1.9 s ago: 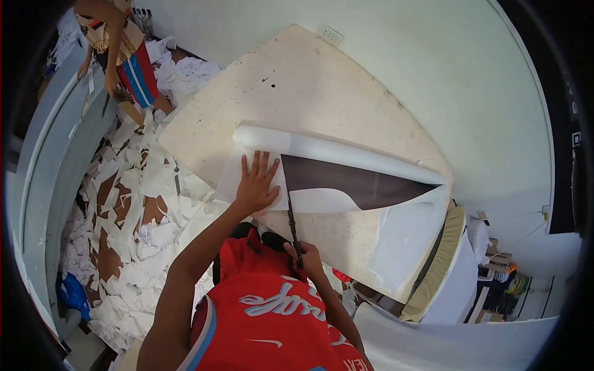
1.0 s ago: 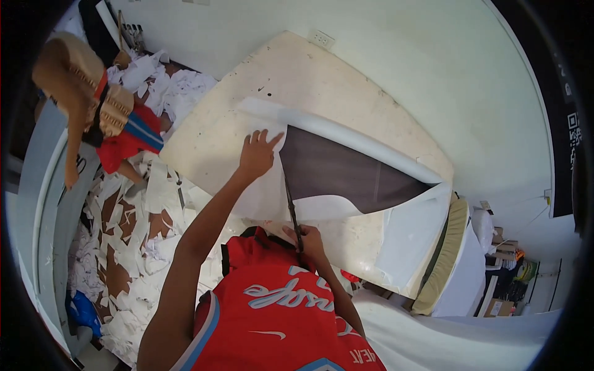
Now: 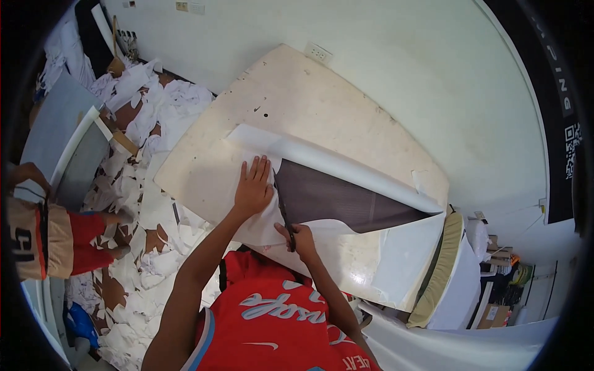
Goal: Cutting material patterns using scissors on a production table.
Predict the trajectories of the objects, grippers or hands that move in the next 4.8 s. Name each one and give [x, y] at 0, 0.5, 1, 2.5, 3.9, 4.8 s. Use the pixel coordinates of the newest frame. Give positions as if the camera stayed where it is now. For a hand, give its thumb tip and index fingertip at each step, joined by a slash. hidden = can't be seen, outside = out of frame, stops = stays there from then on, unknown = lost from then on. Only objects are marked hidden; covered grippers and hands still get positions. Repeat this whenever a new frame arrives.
large black scissors: [283, 211] [277, 208] [275, 197] [271, 169] [270, 133] [292, 213]
curled white sheet with dark printed pattern: [329, 190] [333, 173] [333, 173] [337, 166] [336, 161] [355, 178]
left hand: [268, 185]/[266, 162] [267, 138]/[277, 120] [265, 151]/[266, 130] [265, 132]/[266, 114] [264, 119]/[269, 101] [263, 126]/[265, 103]
right hand: [276, 225]/[284, 239] [268, 225]/[276, 239] [264, 211]/[271, 229] [259, 178]/[265, 198] [259, 134]/[262, 156] [279, 227]/[288, 238]

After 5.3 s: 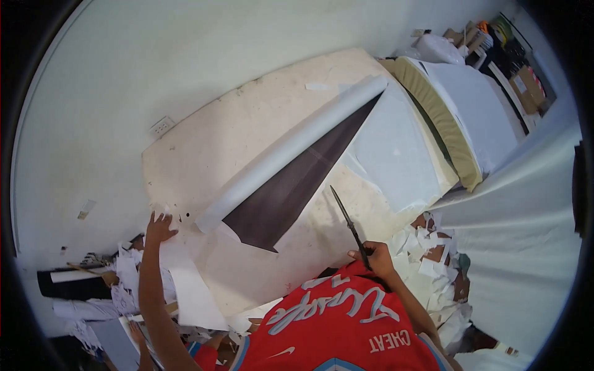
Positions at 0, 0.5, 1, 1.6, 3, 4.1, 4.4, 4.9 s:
large black scissors: [352, 228] [354, 222] [352, 230] [338, 223] [305, 197] [286, 221] [281, 222] [272, 231]
curled white sheet with dark printed pattern: [292, 176] [292, 176] [292, 176] [278, 199] [266, 208] [265, 204] [263, 202] [261, 201]
wide white paper offcut strip: [186, 278] [222, 307] [222, 307] [222, 307] [222, 307] [222, 307] hidden hidden
left hand: [170, 231]/[168, 218] [219, 224]/[223, 223] [258, 238]/[257, 222] [296, 256]/[286, 248] [296, 233]/[274, 245] [295, 237]/[281, 245] stops
right hand: [349, 255]/[362, 260] [359, 253]/[369, 254] [371, 247]/[376, 244] [359, 234]/[369, 230] [327, 189]/[327, 176] [307, 209]/[303, 191] [300, 209]/[295, 193] [290, 221]/[283, 202]

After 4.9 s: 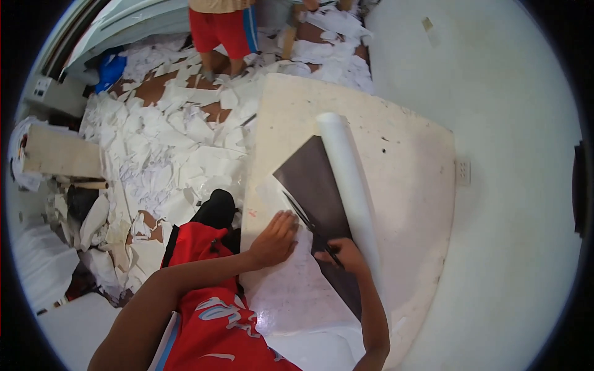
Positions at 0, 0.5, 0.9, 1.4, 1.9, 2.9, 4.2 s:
large black scissors: [314, 229] [298, 261] [304, 308] [284, 326] [298, 295] [310, 318] [321, 284]
curled white sheet with dark printed pattern: [336, 213] [333, 235] [333, 235] [340, 256] [346, 235] [328, 254] [361, 207]
left hand: [293, 243]/[292, 224] [242, 229]/[251, 218] [261, 199]/[275, 190] [282, 225]/[303, 232] [285, 248]/[304, 254] [302, 202]/[315, 208] [302, 252]/[320, 245]
right hand: [313, 255]/[333, 257] [288, 290]/[297, 294] [271, 312]/[272, 321] [260, 313]/[259, 314] [283, 284]/[286, 289] [287, 303]/[289, 319] [296, 282]/[307, 293]

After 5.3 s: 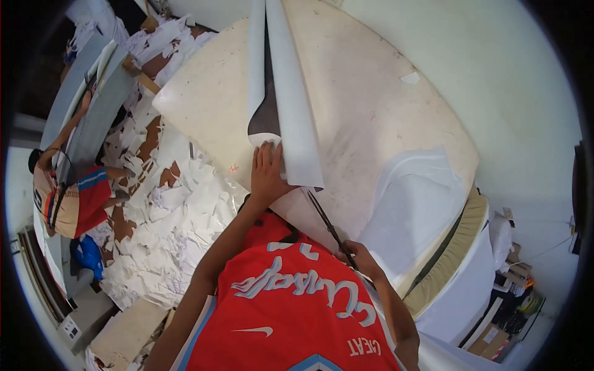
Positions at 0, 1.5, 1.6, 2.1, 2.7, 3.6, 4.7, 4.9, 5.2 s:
large black scissors: [331, 229] [331, 217] [330, 217] [331, 215] [326, 204] [323, 192] [314, 194] stops
curled white sheet with dark printed pattern: [277, 97] [288, 101] [289, 100] [288, 97] [288, 94] [280, 86] [272, 70] stops
left hand: [301, 182]/[283, 142] [298, 178]/[303, 143] [297, 179]/[302, 144] [303, 185]/[294, 158] [304, 184]/[288, 153] [301, 178]/[283, 143] [291, 131]/[281, 115] [284, 129]/[276, 115] [271, 126]/[272, 116]
right hand: [336, 255]/[341, 255] [329, 241]/[337, 246] [329, 242]/[336, 246] [329, 235]/[338, 242] [323, 222]/[336, 229] [320, 202]/[327, 211] [316, 215]/[323, 222] [315, 218]/[323, 224] [314, 223]/[328, 226]

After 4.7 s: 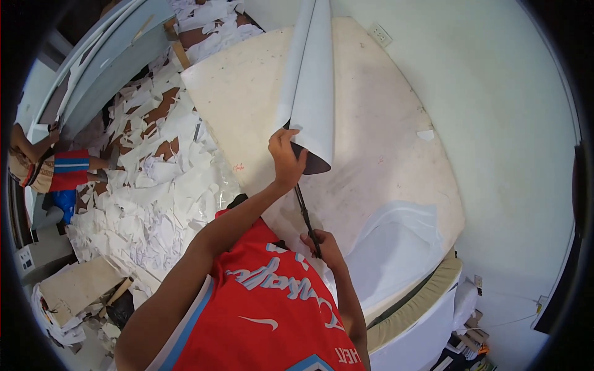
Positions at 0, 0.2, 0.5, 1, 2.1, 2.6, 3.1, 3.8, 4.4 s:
large black scissors: [305, 215] [304, 215] [302, 216] [353, 225] [359, 103] [330, 156] [310, 161] [315, 158] [293, 183]
curled white sheet with dark printed pattern: [306, 88] [308, 86] [306, 83] [307, 73] [325, 50] [321, 84] [319, 93] [310, 97] [307, 93]
left hand: [304, 151]/[300, 133] [297, 146]/[296, 131] [286, 139]/[291, 131] [308, 127]/[289, 104] [307, 121]/[302, 97] [283, 144]/[281, 143] [277, 175]/[283, 176] [276, 142]/[279, 130] [268, 147]/[261, 118]
right hand: [301, 235]/[305, 243] [300, 238]/[305, 245] [297, 242]/[308, 248] [351, 266]/[348, 253] [336, 110]/[336, 118] [302, 171]/[318, 181] [291, 180]/[301, 187] [298, 173]/[305, 185] [295, 201]/[300, 211]

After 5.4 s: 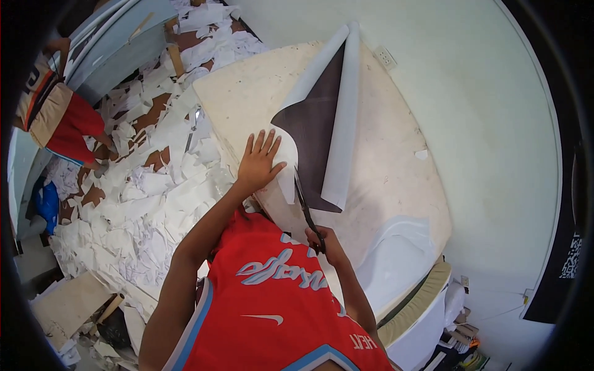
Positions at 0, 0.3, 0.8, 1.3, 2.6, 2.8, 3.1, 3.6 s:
large black scissors: [306, 211] [302, 197] [302, 176] [303, 204] [291, 185] [291, 185] [287, 174] [284, 171]
curled white sheet with dark printed pattern: [321, 121] [321, 122] [319, 116] [311, 114] [305, 116] [302, 114] [301, 111] [298, 111]
left hand: [283, 163]/[278, 136] [283, 165]/[275, 136] [284, 166]/[273, 135] [277, 175]/[268, 140] [254, 169]/[263, 162] [255, 170]/[263, 163] [255, 166]/[259, 158] [251, 163]/[253, 154]
right hand: [304, 229]/[310, 240] [297, 215]/[303, 226] [303, 194]/[314, 203] [312, 223]/[316, 234] [302, 202]/[309, 216] [300, 203]/[309, 214] [293, 195]/[307, 204] [288, 193]/[304, 200]

